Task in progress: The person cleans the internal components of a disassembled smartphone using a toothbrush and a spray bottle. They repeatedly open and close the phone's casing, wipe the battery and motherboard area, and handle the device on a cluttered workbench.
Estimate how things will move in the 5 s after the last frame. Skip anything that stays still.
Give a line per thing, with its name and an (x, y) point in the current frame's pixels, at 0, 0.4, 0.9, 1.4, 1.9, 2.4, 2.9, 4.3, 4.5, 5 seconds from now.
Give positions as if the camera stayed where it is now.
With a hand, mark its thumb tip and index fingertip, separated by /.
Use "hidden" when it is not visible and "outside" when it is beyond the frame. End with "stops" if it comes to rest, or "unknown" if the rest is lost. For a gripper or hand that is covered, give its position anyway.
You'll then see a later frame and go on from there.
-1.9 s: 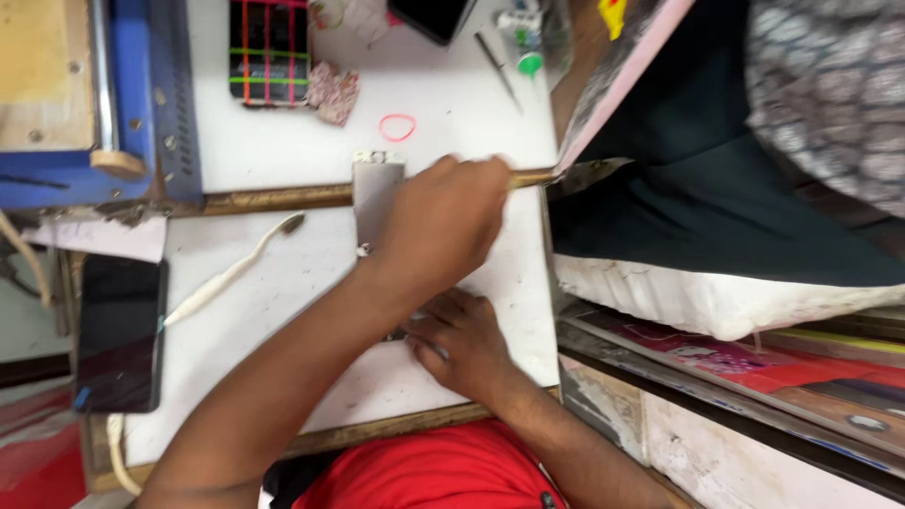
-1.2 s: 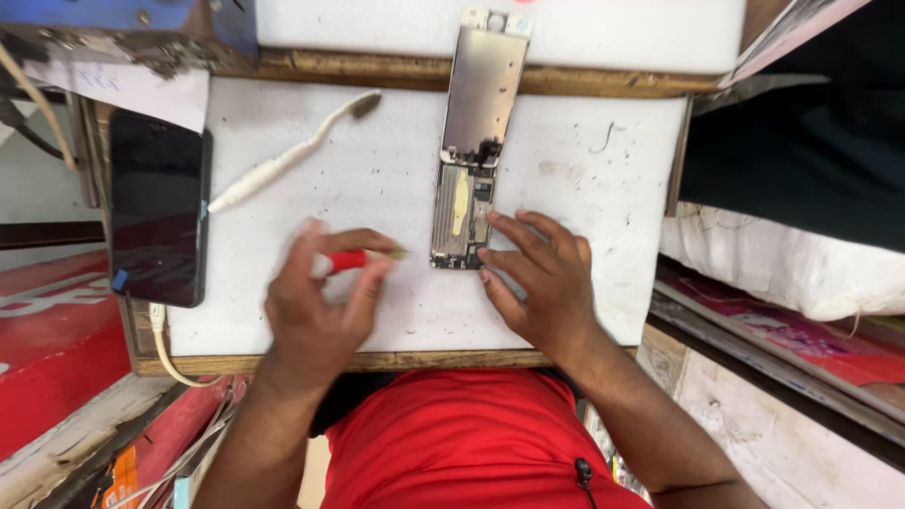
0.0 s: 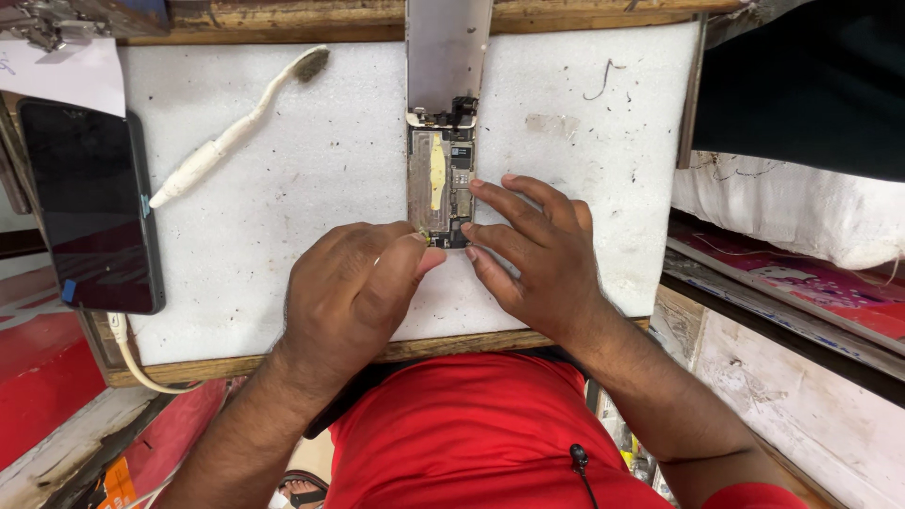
left hand: (446, 254)/(426, 233) (450, 266)/(435, 253) (443, 261)/(410, 238) (418, 272)/(434, 263) (428, 276)/(455, 248) (427, 287)/(454, 263) (430, 254)/(439, 224) (433, 257)/(455, 246) (438, 251)/(457, 242) (452, 247)/(471, 237)
right hand: (471, 251)/(470, 233) (470, 254)/(467, 234) (473, 252)/(470, 231) (476, 252)/(467, 229) (481, 253)/(472, 226) (478, 249)/(472, 224) (478, 245)/(471, 220) (509, 132)/(513, 98) (471, 25)/outside (497, 16)/outside

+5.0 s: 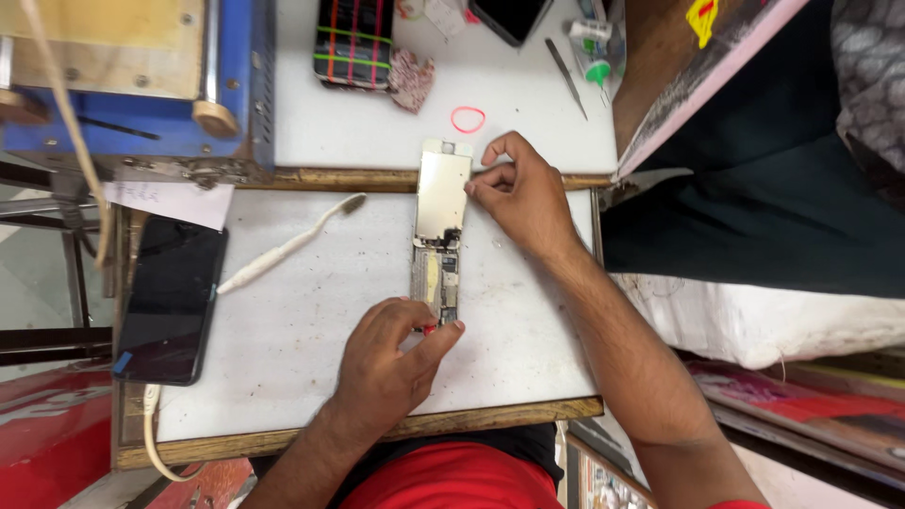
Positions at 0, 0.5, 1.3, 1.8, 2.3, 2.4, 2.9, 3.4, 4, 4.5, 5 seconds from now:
left hand: (442, 336)/(459, 322) (444, 340)/(462, 323) (443, 339)/(460, 322) (446, 337)/(464, 322) (447, 339)/(467, 325) (448, 337)/(467, 322) (441, 336)/(462, 318) (442, 335)/(467, 319) (432, 339)/(461, 326) (429, 335)/(440, 323) (435, 341)/(452, 330)
right hand: (470, 185)/(488, 168) (480, 172)/(482, 156) (481, 178)/(486, 153) (477, 183)/(472, 148) (482, 182)/(483, 155) (484, 181)/(490, 158) (355, 128)/(332, 85) (299, 85)/(265, 11) (487, 331)/(479, 311) (455, 361)/(446, 332) (463, 360)/(458, 341)

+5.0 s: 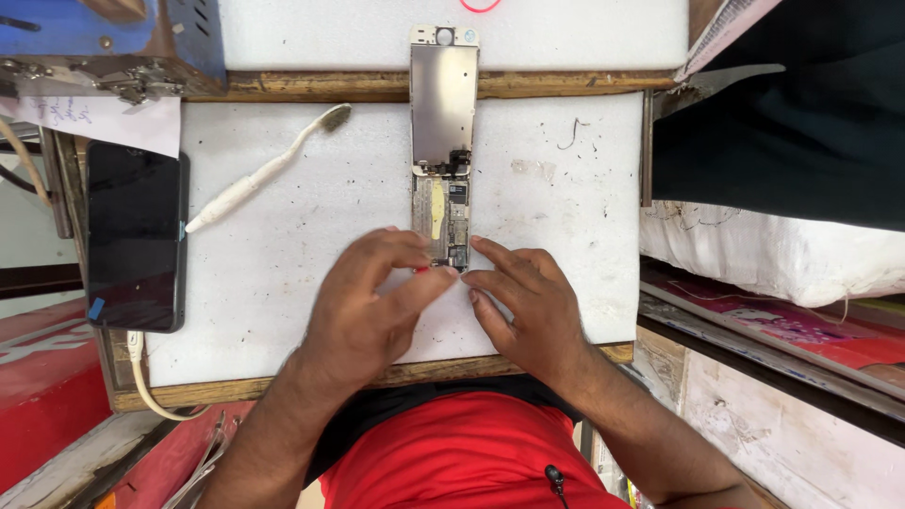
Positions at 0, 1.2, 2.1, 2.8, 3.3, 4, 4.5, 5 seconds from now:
red and white screwdriver: (423, 267) (653, 26) stops
left hand: (440, 278)/(457, 269) (408, 289)/(421, 262) (412, 300)/(428, 268) (417, 303)/(424, 270) (423, 303)/(433, 279) (453, 306)/(450, 256) stops
right hand: (475, 295)/(469, 275) (475, 296)/(467, 261) (492, 283)/(471, 246) (478, 281)/(473, 252) (470, 288)/(469, 259) stops

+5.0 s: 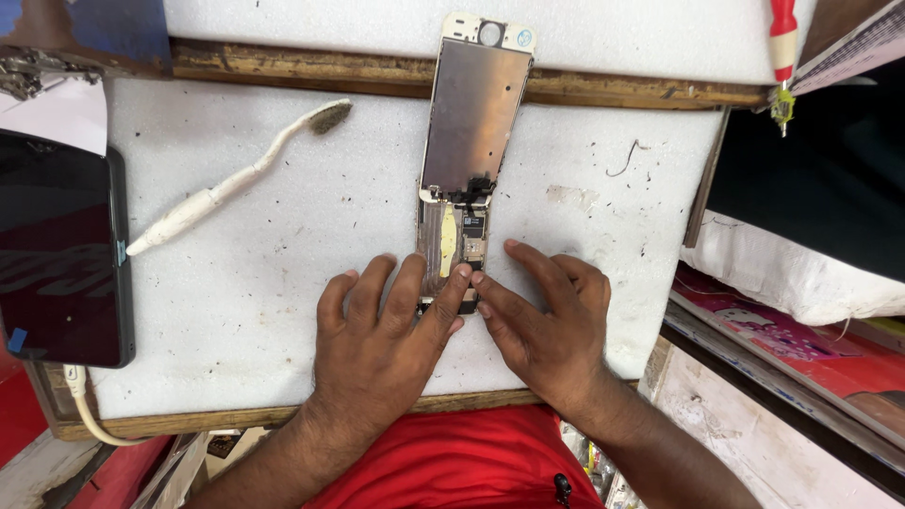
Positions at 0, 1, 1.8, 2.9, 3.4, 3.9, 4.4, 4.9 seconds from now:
opened smartphone with attached screen: (457, 195) (457, 195) (457, 195) (457, 195) (457, 195) (461, 162) (464, 170) (459, 178)
left hand: (461, 323)/(461, 271) (465, 317)/(460, 263) (461, 324)/(459, 254) (459, 319)/(455, 262) (449, 303)/(455, 254) (361, 267)/(350, 222) (429, 189)/(453, 163) (424, 188)/(450, 166)
right hand: (480, 306)/(478, 277) (495, 300)/(480, 274) (490, 292)/(476, 275) (492, 293)/(477, 273) (519, 169)/(548, 95) (496, 104)/(497, 70) (492, 119)/(495, 95) (484, 130)/(493, 105)

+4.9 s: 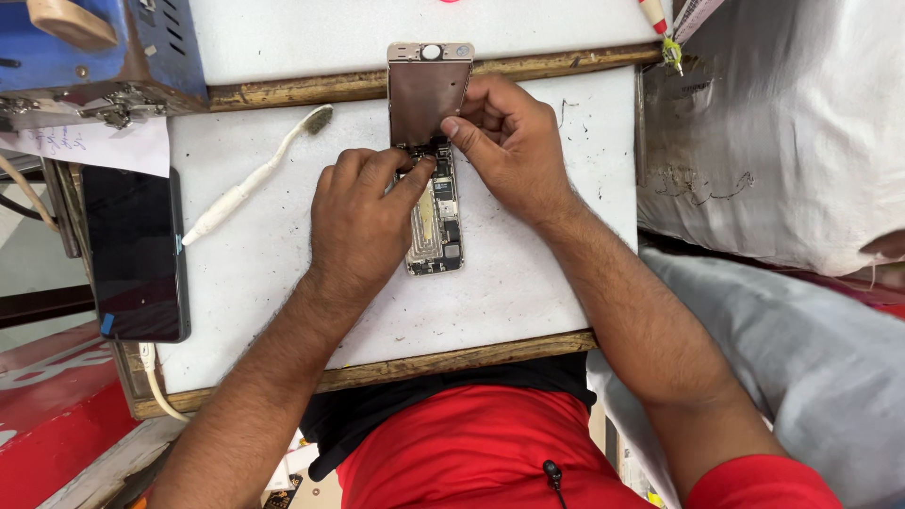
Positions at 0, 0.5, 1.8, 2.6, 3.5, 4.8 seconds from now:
left hand: (411, 185)/(428, 163) (410, 189)/(423, 165) (437, 261)/(424, 208) (404, 202)/(426, 175) (408, 205)/(416, 184) (400, 190)/(428, 155)
right hand: (446, 125)/(450, 105) (442, 126)/(440, 112) (440, 143)/(441, 118) (440, 147)/(447, 129) (439, 144)/(440, 125) (432, 136)/(436, 115)

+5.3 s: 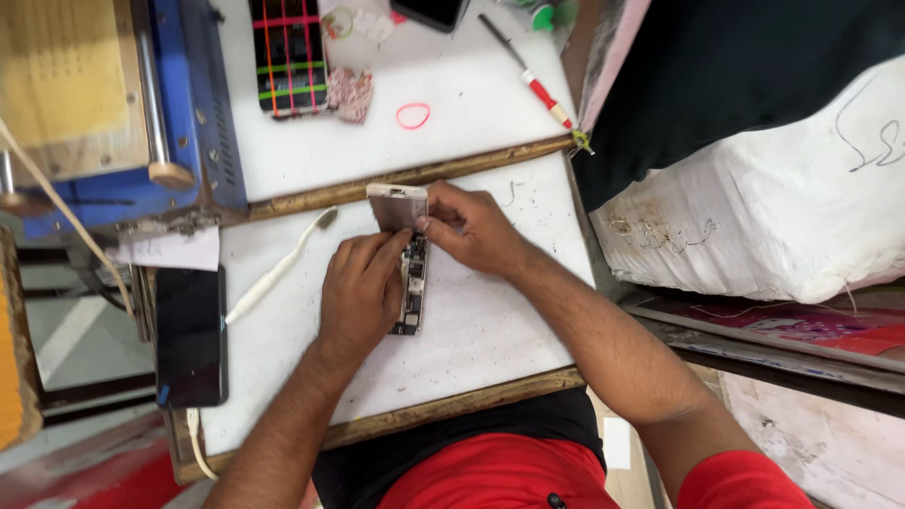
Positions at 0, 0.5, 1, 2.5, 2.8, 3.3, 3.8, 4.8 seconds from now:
left hand: (391, 268)/(404, 233) (402, 279)/(421, 245) (401, 283)/(422, 256) (397, 287)/(413, 257) (397, 292)/(412, 257) (410, 293)/(413, 263) (394, 292)/(420, 258) (393, 292)/(414, 260)
right hand: (422, 224)/(424, 214) (433, 226)/(436, 217) (431, 234)/(433, 224) (417, 235)/(416, 224) (419, 237)/(421, 230) (421, 237)/(424, 235) (425, 238)/(431, 234) (415, 239)/(418, 232)

